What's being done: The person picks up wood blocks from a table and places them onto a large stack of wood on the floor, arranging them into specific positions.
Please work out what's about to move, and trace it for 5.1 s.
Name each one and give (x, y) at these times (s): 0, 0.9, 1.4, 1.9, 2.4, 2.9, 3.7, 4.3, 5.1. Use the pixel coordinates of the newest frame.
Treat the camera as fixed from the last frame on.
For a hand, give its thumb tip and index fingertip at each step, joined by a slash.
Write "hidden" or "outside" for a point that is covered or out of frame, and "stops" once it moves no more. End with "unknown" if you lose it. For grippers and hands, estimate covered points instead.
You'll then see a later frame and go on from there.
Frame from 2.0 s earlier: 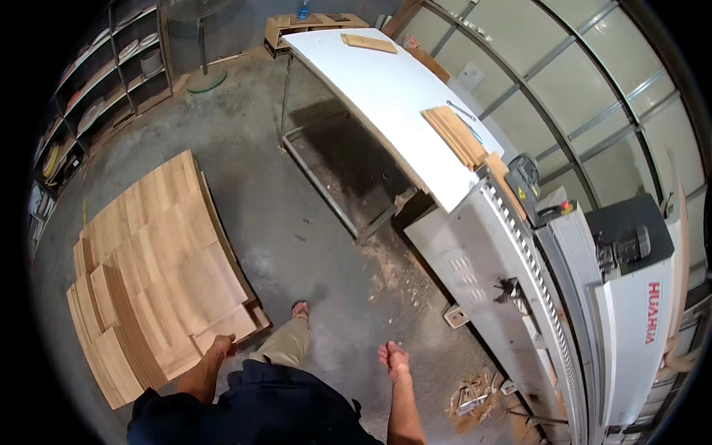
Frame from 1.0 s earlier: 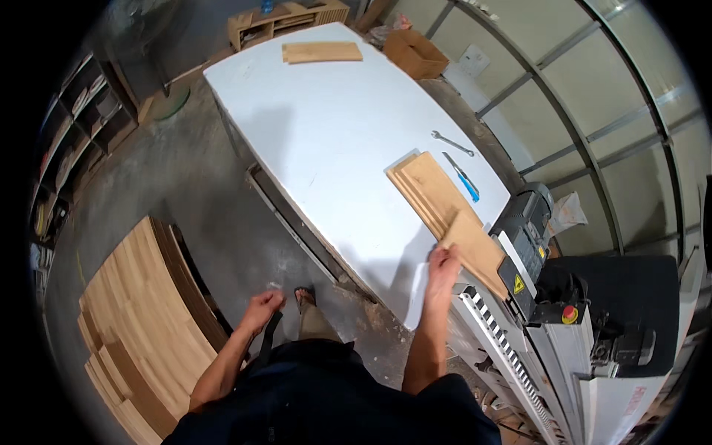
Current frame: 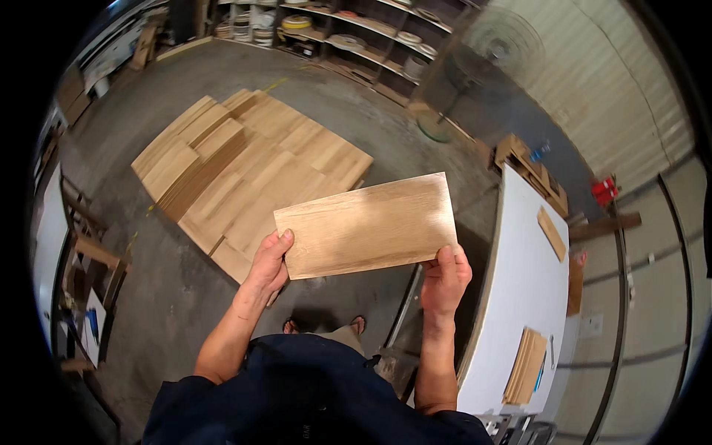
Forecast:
single light wood panel: (367, 226) (233, 206) (229, 183) (217, 130) (209, 126) (206, 128) (203, 128) (200, 126) (214, 134)
left hand: (290, 232)/(305, 225) (209, 255)/(211, 222) (208, 225)/(209, 207) (165, 203)/(157, 195) (157, 188)/(152, 192) stops
right hand: (449, 248)/(439, 239) (345, 178)/(333, 176) (265, 199)/(264, 200) (238, 138)/(238, 139) (229, 130)/(230, 131) (224, 131)/(227, 135) (221, 131)/(224, 136) (213, 136)/(213, 143) (236, 114)/(247, 107)

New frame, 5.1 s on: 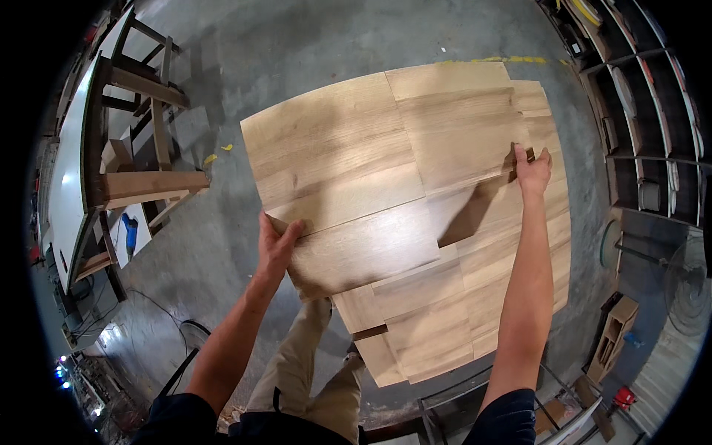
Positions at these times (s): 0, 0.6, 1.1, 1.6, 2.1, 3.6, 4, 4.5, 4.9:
left hand: (298, 223)/(282, 204) (296, 223)/(283, 204) (298, 252)/(298, 237) (297, 250)/(302, 239) (280, 244)/(281, 231) (501, 434)/(499, 430) outside outside outside
right hand: (518, 147)/(539, 150) (516, 152)/(541, 157) (431, 220)/(431, 216) (430, 216)/(430, 213) (428, 269)/(439, 257) outside outside outside outside

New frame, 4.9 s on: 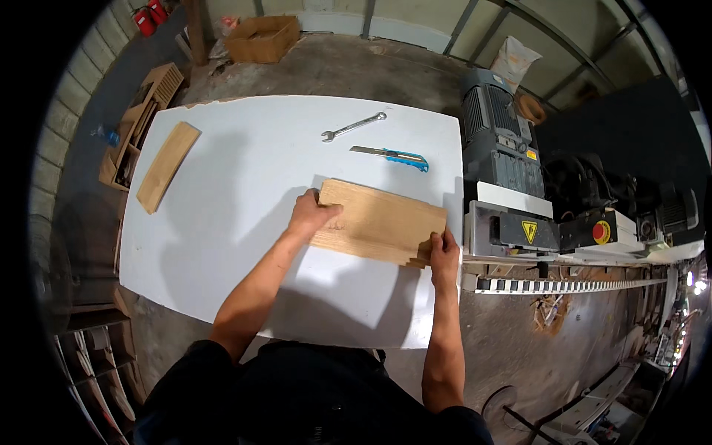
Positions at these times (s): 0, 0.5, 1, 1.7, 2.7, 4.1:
small stack of wood panels: (378, 222) (350, 255) (316, 251) (318, 257) (335, 251) (340, 264)
left hand: (340, 211)/(319, 199) (311, 235)/(315, 223) (299, 241)/(292, 205) (319, 258)/(323, 227) (295, 230)/(300, 224) (286, 252)/(288, 216)
right hand: (435, 235)/(441, 224) (402, 280)/(411, 270) (337, 272)/(368, 261) (301, 270)/(331, 242) (376, 265)/(390, 265) (381, 310)/(402, 294)

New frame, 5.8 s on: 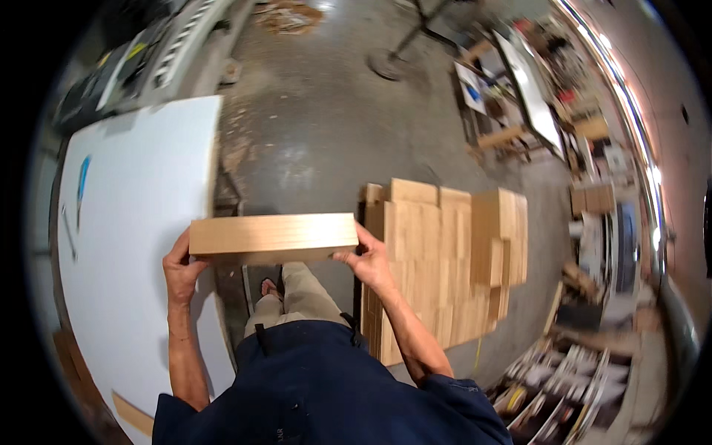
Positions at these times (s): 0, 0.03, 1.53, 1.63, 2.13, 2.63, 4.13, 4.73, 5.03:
small stack of wood panels: (274, 237) (287, 244) (395, 357) (397, 360) (403, 371) (449, 342) (495, 325) (498, 310) (499, 306)
left hand: (206, 264)/(202, 228) (216, 265)/(213, 228) (398, 323)/(397, 319) (403, 330)/(402, 325) (398, 343)/(395, 339) (449, 316)/(445, 311) (486, 344)/(481, 340) (495, 333)/(489, 331) (498, 326)/(493, 324)
right hand: (337, 257)/(348, 221) (346, 266)/(358, 231) (399, 392)/(401, 383) (400, 393)/(402, 386) (417, 394)/(415, 389) (456, 368)/(454, 362) (506, 308)/(501, 303) (505, 293)/(508, 283) (507, 294)/(502, 291)

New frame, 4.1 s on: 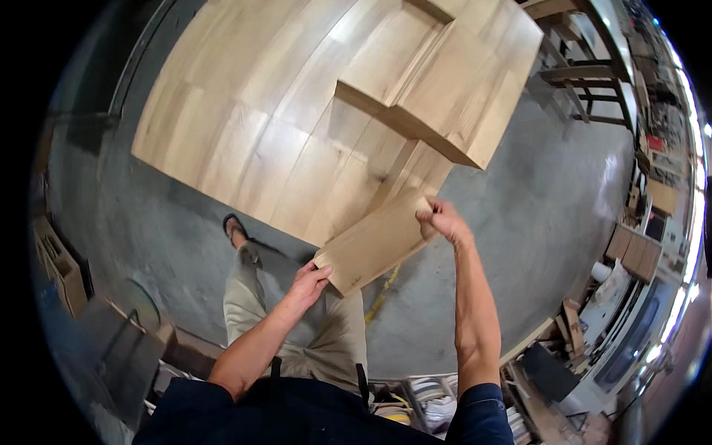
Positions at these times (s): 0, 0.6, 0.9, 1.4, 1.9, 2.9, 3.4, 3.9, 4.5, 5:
small stack of wood panels: (375, 241) (405, 217) (411, 208) (416, 201) (416, 202) (421, 200) (416, 203) (407, 195) (410, 189) (401, 190)
left hand: (330, 268)/(330, 256) (373, 267)/(367, 256) (386, 254)/(380, 243) (390, 245)/(388, 237) (382, 243)/(353, 229) (424, 191)/(404, 174) (423, 179)/(407, 170) (411, 171)/(390, 153) (419, 188)/(423, 161) (422, 188)/(426, 162)
right hand: (418, 216)/(416, 201) (436, 185)/(454, 165) (443, 190)/(439, 185) (447, 181)/(443, 176) (443, 206)/(434, 202) (457, 181)/(444, 177) (457, 175)/(442, 173) (443, 175)/(431, 170) (396, 248)/(397, 236) (391, 249)/(382, 235)

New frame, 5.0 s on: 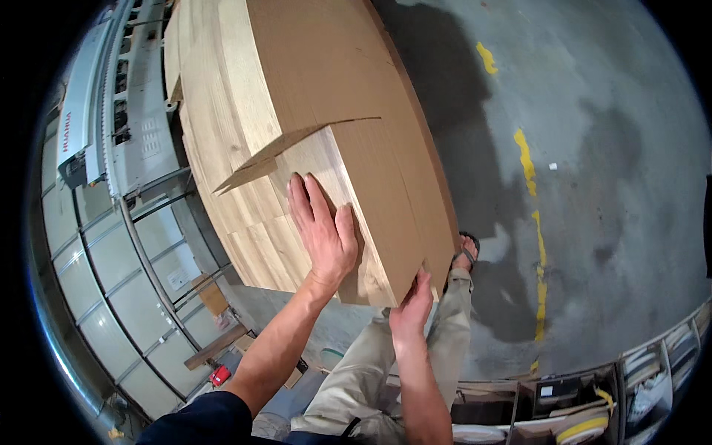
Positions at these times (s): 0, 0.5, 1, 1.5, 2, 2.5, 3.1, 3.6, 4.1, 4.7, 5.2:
small stack of wood panels: (347, 217) (340, 220) (339, 220) (341, 221) (340, 212) (334, 203) (336, 202) (337, 212) (340, 218) stops
left hand: (342, 208)/(310, 179) (286, 193)/(310, 188) (285, 198)/(311, 190) (283, 199)/(294, 197) (293, 189)/(300, 193) (294, 188)/(304, 187) (296, 190)/(306, 190) (299, 192)/(309, 189) (299, 210)/(292, 201) (301, 258)/(279, 246) (261, 91)/(230, 69)
right hand: (429, 274)/(414, 259) (442, 275)/(421, 262) (442, 277)/(417, 265) (439, 295)/(405, 275) (427, 273)/(444, 256) (345, 195)/(371, 160) (350, 189)/(371, 155) (350, 196)/(373, 164) (383, 208)/(408, 180) (448, 279)/(448, 273) (443, 287)/(400, 270)

